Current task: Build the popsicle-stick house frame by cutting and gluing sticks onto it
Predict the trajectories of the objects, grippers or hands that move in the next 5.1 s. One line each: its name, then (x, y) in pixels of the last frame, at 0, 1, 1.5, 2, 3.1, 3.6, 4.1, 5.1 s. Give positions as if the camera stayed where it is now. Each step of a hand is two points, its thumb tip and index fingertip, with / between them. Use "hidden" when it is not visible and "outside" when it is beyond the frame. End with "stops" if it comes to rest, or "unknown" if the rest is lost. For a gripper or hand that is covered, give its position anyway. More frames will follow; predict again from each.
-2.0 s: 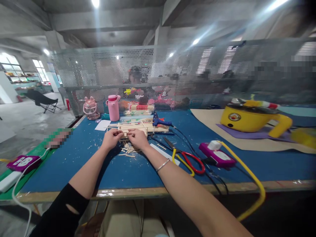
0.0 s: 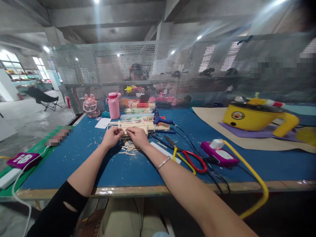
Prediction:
scissors with red and yellow handles: (184, 156) (184, 156) (180, 154) (180, 140) (154, 137) (153, 138) (151, 138) (185, 146)
thin wooden stick: (125, 130) (123, 124) hidden hidden hidden hidden hidden hidden
left hand: (124, 133)/(122, 133) (109, 120)/(116, 126) (118, 135)/(118, 134) (122, 129)/(119, 129) (128, 132)/(122, 128) (129, 131)/(122, 128) (128, 131)/(121, 128) (128, 136)/(120, 128)
right hand: (127, 131)/(124, 132) (132, 135)/(131, 125) (181, 155)/(179, 144) (176, 144)/(173, 135) (148, 142)/(148, 134) (147, 143)/(147, 136) (145, 142)/(147, 135) (165, 152)/(173, 151)

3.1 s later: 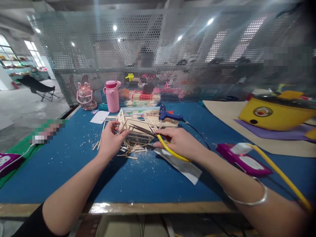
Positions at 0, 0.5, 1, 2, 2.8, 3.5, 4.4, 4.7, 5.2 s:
scissors with red and yellow handles: (162, 138) (161, 139) (159, 140) (201, 150) (201, 156) stops
white sandpaper strip: (181, 165) (181, 165) (181, 165) (181, 165) (166, 145) (138, 126) (141, 126) (141, 126) (150, 128)
left hand: (128, 130)/(121, 124) (129, 130)/(121, 124) (128, 129)/(120, 125) (128, 135)/(119, 124) (125, 132)/(117, 121) (132, 131)/(123, 118) (132, 132)/(122, 118) (132, 132)/(122, 118) (128, 132)/(120, 119)
right hand: (154, 144)/(152, 133) (152, 144)/(151, 134) (150, 143)/(152, 134) (173, 155)/(183, 154) (166, 140)/(169, 142) (147, 130)/(136, 124) (149, 129)/(138, 124) (148, 129)/(138, 123) (152, 129)/(145, 129)

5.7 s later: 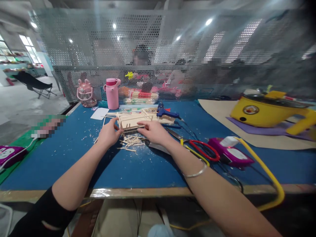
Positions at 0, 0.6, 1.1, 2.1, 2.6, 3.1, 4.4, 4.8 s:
white sandpaper strip: (159, 145) (174, 148) stops
thin wooden stick: hidden (123, 124) (123, 124) (120, 124) (126, 118) (124, 120) (126, 123) (126, 123)
left hand: (122, 130)/(118, 118) (123, 129)/(124, 124) (124, 128)/(124, 122) (114, 116)/(115, 112) (123, 117)/(126, 114) (122, 128)/(123, 121) (126, 125)/(124, 125) (128, 125)/(126, 123)
right hand: (138, 129)/(136, 124) (123, 127)/(124, 127) (124, 127)/(123, 127) (121, 126)/(121, 129) (125, 123)/(124, 125) (130, 124)/(128, 125) stops

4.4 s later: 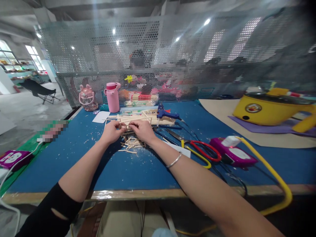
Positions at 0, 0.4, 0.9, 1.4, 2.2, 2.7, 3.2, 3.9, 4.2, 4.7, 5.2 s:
scissors with red and yellow handles: (193, 147) (193, 147) (193, 147) (193, 147) (193, 147) (193, 147) (193, 147) (193, 147) (193, 147) (189, 147) (172, 142)
thin wooden stick: (127, 126) (127, 125) (127, 125) (127, 123) (127, 123) (127, 124) (126, 117) (135, 120) stops
left hand: (126, 127)/(125, 128) (129, 127)/(127, 125) (127, 125)/(126, 129) (124, 123)/(126, 126) (124, 125)/(125, 127) (124, 125)/(125, 128) (116, 118)/(118, 117) (117, 126)/(121, 123) (120, 133)/(117, 123) (124, 134)/(120, 138) (124, 134)/(121, 136)
right hand: (130, 126)/(127, 128) (130, 125)/(128, 127) (130, 125)/(128, 127) (130, 125)/(128, 127) (131, 125)/(127, 125) (131, 125)/(127, 125) (134, 118)/(135, 122) (148, 116)/(148, 119) (164, 113)/(163, 110) (186, 141)/(183, 139) unknown

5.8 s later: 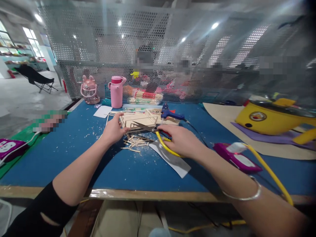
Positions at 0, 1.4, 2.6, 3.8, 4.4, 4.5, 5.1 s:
scissors with red and yellow handles: (162, 136) (156, 125) (195, 159) (193, 151) stops
white sandpaper strip: (170, 159) (170, 159) (170, 159) (166, 153) (152, 139) (147, 126) (135, 124)
left hand: (128, 128)/(123, 115) (132, 129)/(130, 127) (111, 122)/(116, 117) (145, 146)/(149, 142) (148, 140)/(154, 142) (137, 133)/(132, 117) (130, 128)/(131, 125)
right hand: (164, 139)/(156, 131) (164, 135)/(153, 128) (198, 162)/(198, 156) (165, 152)/(165, 140) (151, 150)/(157, 146) (149, 134)/(147, 132) (138, 125)/(135, 123)

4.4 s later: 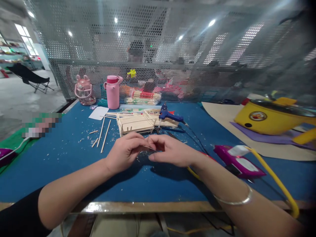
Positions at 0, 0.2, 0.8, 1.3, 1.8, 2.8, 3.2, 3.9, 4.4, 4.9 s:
white sandpaper strip: (150, 146) (144, 131) (132, 128) (131, 130) (132, 131) (142, 132) (132, 130) (142, 130) stops
left hand: (145, 146)/(152, 148) (134, 137)/(128, 120) (127, 131)/(127, 128) (125, 130)/(127, 129) (124, 131)/(125, 131) (127, 130)/(126, 129) stops
right hand: (149, 157)/(155, 153) (146, 138)/(145, 136) (135, 129)/(132, 126) (133, 130)/(129, 127) (133, 130)/(130, 127) (146, 136)/(143, 137) (132, 132)/(128, 132) (130, 130)/(129, 128) stops

